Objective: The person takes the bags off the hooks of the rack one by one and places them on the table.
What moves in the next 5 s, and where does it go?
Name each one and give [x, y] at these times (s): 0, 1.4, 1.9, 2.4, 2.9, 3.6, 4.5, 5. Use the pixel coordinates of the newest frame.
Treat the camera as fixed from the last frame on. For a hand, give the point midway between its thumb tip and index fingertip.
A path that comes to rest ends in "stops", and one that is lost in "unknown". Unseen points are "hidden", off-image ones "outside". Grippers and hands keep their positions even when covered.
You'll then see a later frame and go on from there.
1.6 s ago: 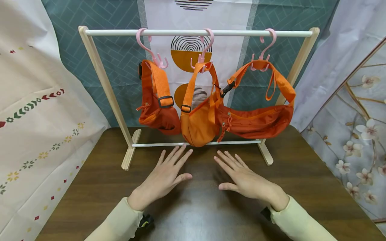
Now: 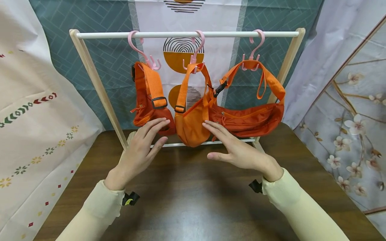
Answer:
dark orange waist bag: [151, 112] [151, 112] [151, 112] [151, 112] [151, 112] [151, 112] [151, 112] [149, 121]
left hand: [166, 131] [148, 87] [145, 76] [141, 61] [140, 52] [139, 39] stops
right hand: [203, 140] [193, 113] [191, 107] [185, 101] [177, 98] [167, 92] [156, 87] [152, 82]

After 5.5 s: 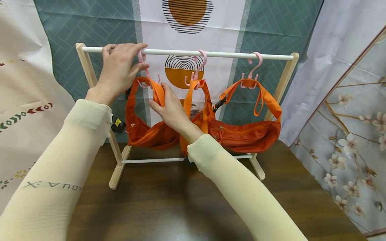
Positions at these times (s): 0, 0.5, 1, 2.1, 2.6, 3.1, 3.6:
dark orange waist bag: [151, 134] [152, 133] [154, 133] [165, 146] [168, 146] [170, 147] [160, 144]
left hand: [145, 54] [145, 55] [145, 55] [144, 55] [132, 77] [141, 133] [117, 129]
right hand: [154, 91] [153, 89] [152, 82] [143, 82] [148, 87] [153, 86] [177, 98]

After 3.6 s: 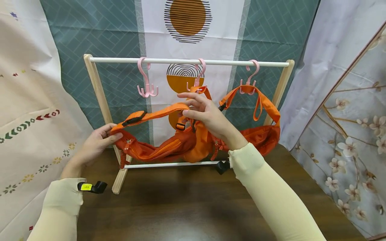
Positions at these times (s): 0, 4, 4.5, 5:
dark orange waist bag: [162, 148] [135, 187] [133, 188] [132, 189]
right hand: [178, 103] [165, 175] stops

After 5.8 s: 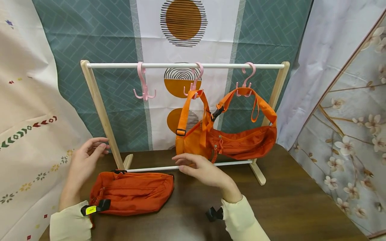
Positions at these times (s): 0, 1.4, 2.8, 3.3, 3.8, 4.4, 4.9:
left hand: [104, 142] [153, 136] [174, 119] [178, 114] [182, 107] [187, 103] [189, 102]
right hand: [173, 164] [216, 124] [215, 102] [214, 95] [206, 84] [196, 70] [190, 70]

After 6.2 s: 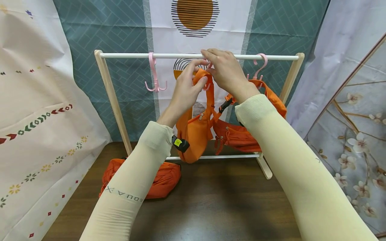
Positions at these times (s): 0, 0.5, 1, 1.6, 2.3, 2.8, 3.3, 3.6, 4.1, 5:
bright orange crescent bag: [195, 138] [196, 140] [196, 146] [183, 161] [182, 159] [180, 160] [186, 147] [195, 143] [210, 130] [204, 150]
left hand: [206, 69] [205, 66] [196, 69] [187, 80] [186, 85] [181, 86] [155, 100] [152, 115] [166, 132] [156, 130]
right hand: [203, 59] [205, 58] [201, 60] [204, 61] [211, 105] [201, 135] [216, 119] [220, 106] [222, 89] [238, 112]

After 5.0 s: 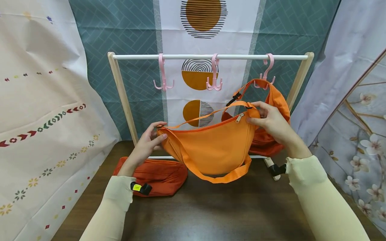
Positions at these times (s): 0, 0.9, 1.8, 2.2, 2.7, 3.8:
bright orange crescent bag: [212, 149] [219, 160] [226, 172] [226, 178] stops
left hand: [165, 129] [174, 134] [187, 146] [189, 152] [189, 154] [190, 157]
right hand: [245, 112] [255, 136] [257, 150] [253, 154] [250, 158] [255, 161]

